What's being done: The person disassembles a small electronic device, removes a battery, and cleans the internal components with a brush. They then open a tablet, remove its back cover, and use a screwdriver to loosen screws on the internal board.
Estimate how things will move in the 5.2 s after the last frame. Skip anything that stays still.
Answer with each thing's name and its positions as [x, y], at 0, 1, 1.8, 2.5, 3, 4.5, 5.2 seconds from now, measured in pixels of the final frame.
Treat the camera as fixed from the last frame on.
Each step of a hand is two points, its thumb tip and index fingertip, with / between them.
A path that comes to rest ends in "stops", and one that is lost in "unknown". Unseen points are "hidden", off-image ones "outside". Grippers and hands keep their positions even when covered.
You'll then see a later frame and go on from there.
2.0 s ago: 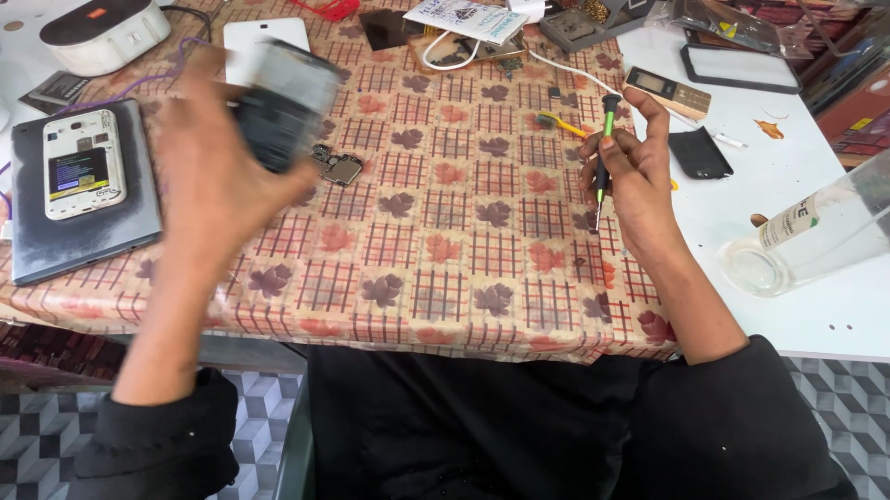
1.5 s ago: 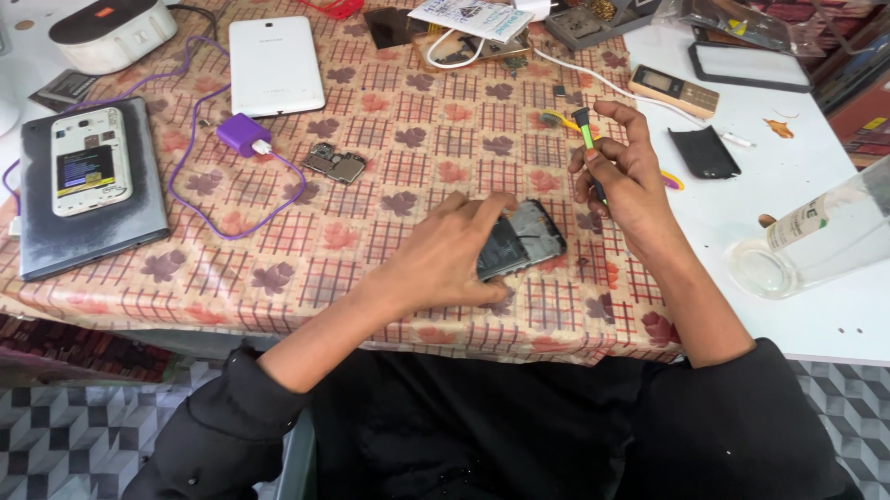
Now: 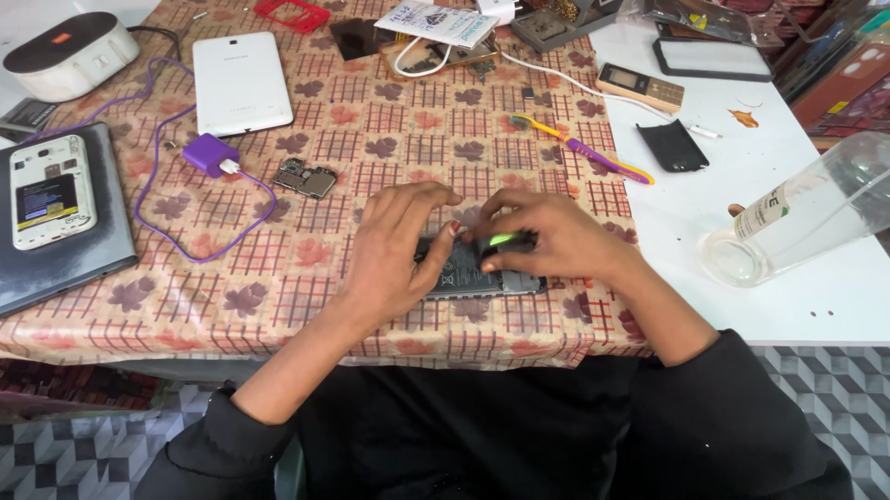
opened black smartphone chassis: [476, 272] [468, 257] [464, 262] [464, 262] [471, 261] [474, 254] [472, 253]
green and black screwdriver: [509, 243] [598, 133] [588, 138] [549, 204] [566, 208] [553, 221] [549, 221]
small circuit board with metal shields: [305, 179] [305, 179] [412, 206] [510, 231] [524, 258] [513, 258] [514, 257]
left hand: [452, 230]/[452, 200] [471, 293]/[488, 223] [361, 193]/[337, 143] [527, 278]/[533, 151] [488, 304]/[485, 274] [491, 298]/[504, 217] [489, 290]/[502, 205]
right hand: [490, 268]/[474, 239] [596, 142]/[637, 68] [598, 156]/[617, 81] [530, 224]/[513, 179] [537, 246]/[530, 235] [534, 295]/[511, 228] [536, 294]/[509, 230]

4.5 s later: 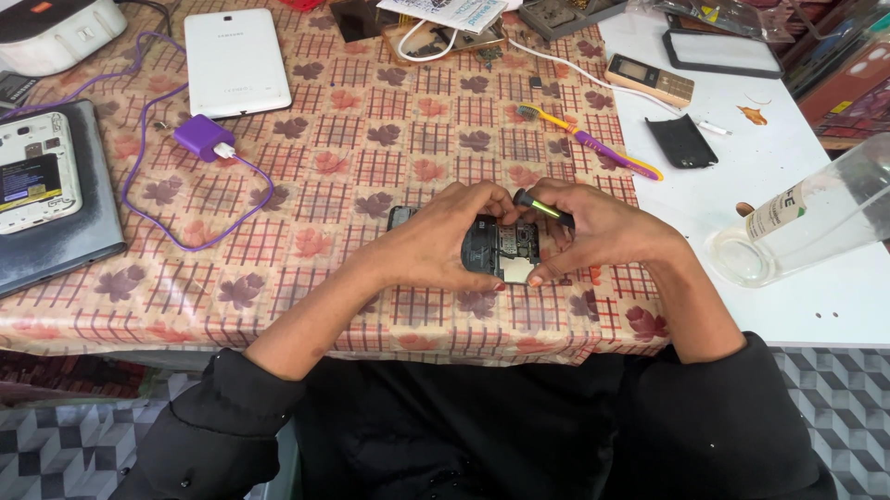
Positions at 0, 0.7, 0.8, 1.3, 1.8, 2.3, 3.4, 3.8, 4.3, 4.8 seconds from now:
opened black smartphone chassis: [476, 247] [474, 246] [474, 245] [470, 252] [468, 251] [461, 258] stops
green and black screwdriver: [556, 215] [552, 215] [553, 214] [549, 217] [544, 220] [539, 178] [543, 220] stops
small circuit board with metal shields: [517, 253] [518, 252] [517, 251] [516, 249] [519, 249] [502, 225] [483, 205] stops
yellow and purple toothbrush: [588, 140] [588, 140] [588, 140] [588, 140] [588, 140] [588, 140] [559, 199] [583, 182] [574, 186] [566, 194]
left hand: [491, 293]/[507, 210] [490, 284]/[505, 198] [488, 282]/[500, 194] [480, 237]/[483, 221] [485, 243]/[487, 223] [489, 228]/[476, 216] [474, 224]/[482, 182] [471, 227]/[484, 183] [477, 228]/[485, 181] [476, 232]/[491, 188]
right hand: [536, 290]/[513, 222] [537, 290]/[511, 223] [535, 288]/[507, 224] [532, 284]/[513, 220] [533, 289]/[518, 219] [541, 190]/[525, 162] [594, 203]/[583, 184] [607, 194]/[594, 174] [598, 191]/[590, 173] [591, 200]/[576, 183]

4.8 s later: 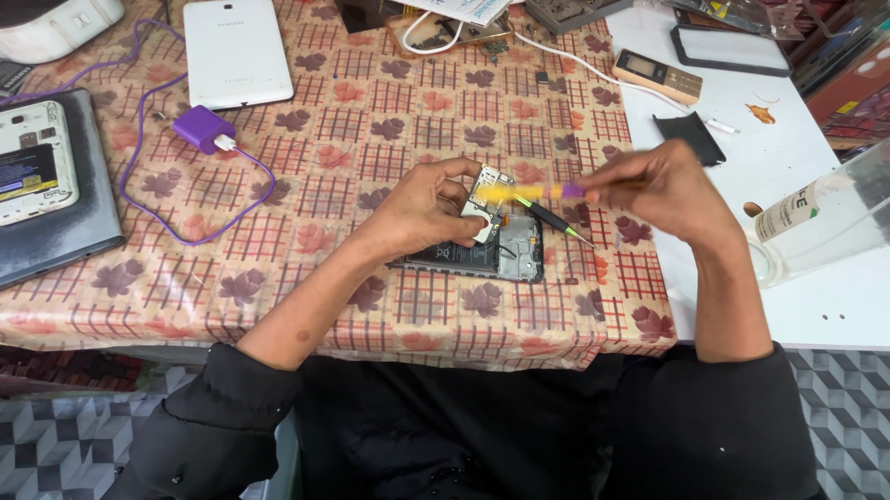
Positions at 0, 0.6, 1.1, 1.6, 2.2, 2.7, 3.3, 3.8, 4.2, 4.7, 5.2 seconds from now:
small circuit board with metal shields: [487, 204] [482, 206] [479, 200] [471, 208] [480, 208] [479, 207] [477, 209] [475, 208] [476, 208] [458, 191] [471, 206]
yellow and purple toothbrush: [570, 192] [562, 193] [558, 191] [558, 203] [574, 206] [563, 195] [561, 179] [566, 177] [585, 165] [586, 144] [569, 169]
left hand: [479, 229]/[494, 184] [477, 251]/[490, 158] [484, 244]/[478, 154] [457, 253]/[472, 172] [456, 252]/[487, 171] [459, 254]/[484, 168] [454, 253]/[483, 173] [459, 254]/[481, 172] [460, 252]/[483, 172] [446, 223]/[457, 149] [467, 219]/[491, 200]
right hand: [595, 197]/[580, 180] [593, 205]/[573, 189] [580, 202]/[563, 188] [581, 207]/[566, 192] [604, 207]/[574, 188] [583, 194]/[562, 175] [581, 188]/[558, 169] [591, 184]/[572, 164] [612, 184]/[587, 165] [606, 155]/[596, 141] [588, 179]/[579, 162]

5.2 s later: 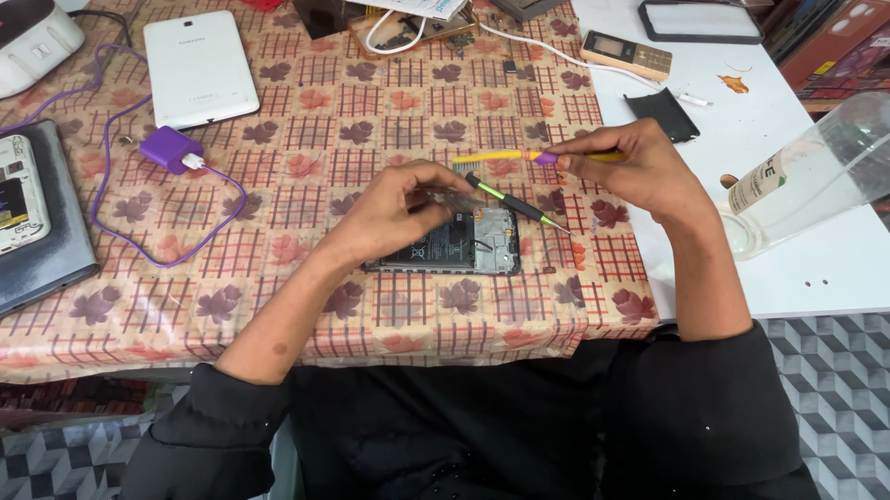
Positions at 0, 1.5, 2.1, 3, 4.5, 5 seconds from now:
small circuit board with metal shields: [452, 203] [463, 231] [466, 239] [458, 235] stops
yellow and purple toothbrush: [547, 157] [534, 215] [530, 184] [525, 177] [542, 209] [541, 208]
left hand: [448, 215]/[471, 195] [448, 286]/[493, 177] [454, 288]/[478, 150] [463, 289]/[450, 115] [459, 287]/[472, 135] [460, 283]/[479, 138]
right hand: [567, 165]/[557, 149] [558, 220]/[537, 199] [546, 195]/[536, 173] [541, 186]/[533, 166] [563, 208]/[551, 191] [563, 210]/[549, 193]

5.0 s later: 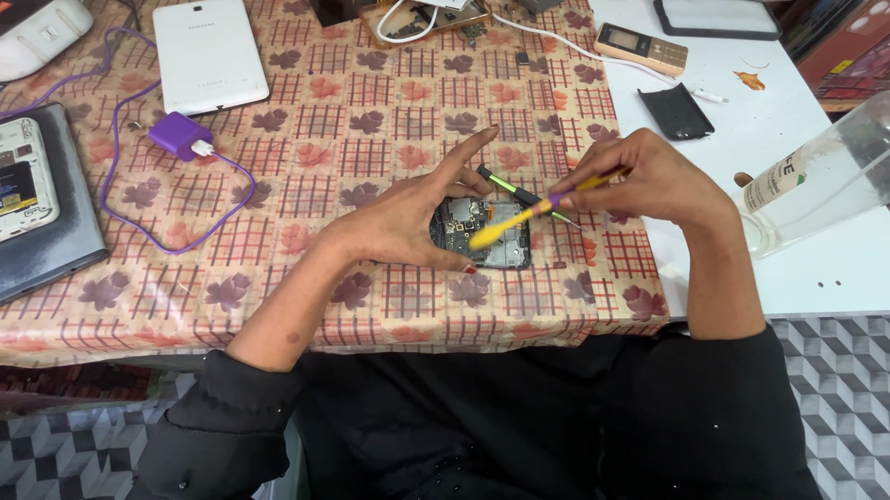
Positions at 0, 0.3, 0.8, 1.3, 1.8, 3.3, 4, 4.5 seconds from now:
small circuit board with metal shields: [467, 226] [469, 230] [467, 230] [467, 230] [467, 232] [534, 225] [513, 230] [506, 233]
yellow and purple toothbrush: [549, 203] [559, 201] [547, 211] [546, 209] [540, 207] [565, 152] stops
left hand: [466, 276]/[490, 131] [457, 289]/[503, 155] [459, 293]/[497, 162] [450, 289]/[491, 162] [452, 300]/[494, 202] [480, 246]/[482, 230] [468, 234]/[470, 218] [466, 237]/[468, 221]
right hand: [572, 206]/[558, 188] [575, 201]/[564, 187] [562, 210]/[551, 191] [556, 224]/[543, 197] [549, 218]/[539, 198] [550, 226]/[531, 189] [536, 229]/[518, 202] [528, 238]/[515, 215]

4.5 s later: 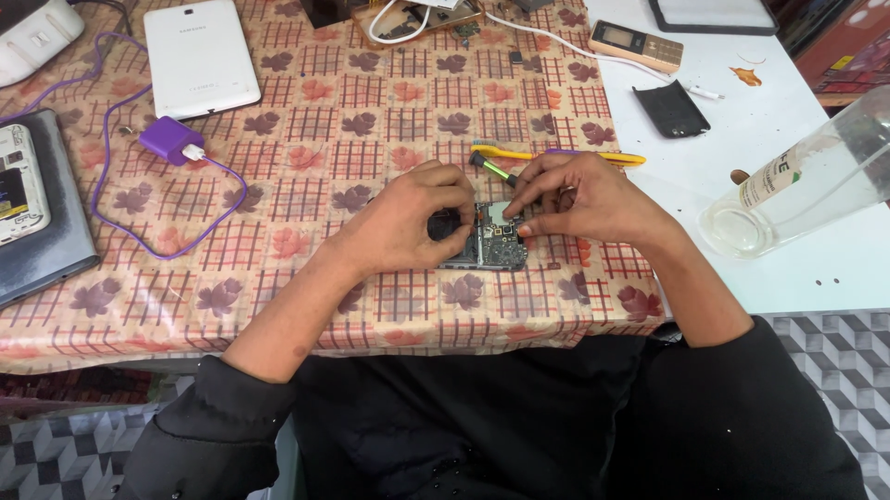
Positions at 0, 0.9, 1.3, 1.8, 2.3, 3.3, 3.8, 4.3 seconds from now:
left hand: [462, 238]/[464, 222] [466, 236]/[468, 219] [466, 235]/[468, 219] [464, 232]/[467, 214] [454, 223]/[466, 211] [482, 279]/[477, 210] [484, 273]/[468, 217] [463, 222]/[472, 211]
right hand: [524, 238]/[511, 215] [524, 231]/[515, 211] [524, 234]/[515, 213] [520, 238]/[516, 227] [509, 234]/[517, 227] [513, 227]/[503, 219] stops

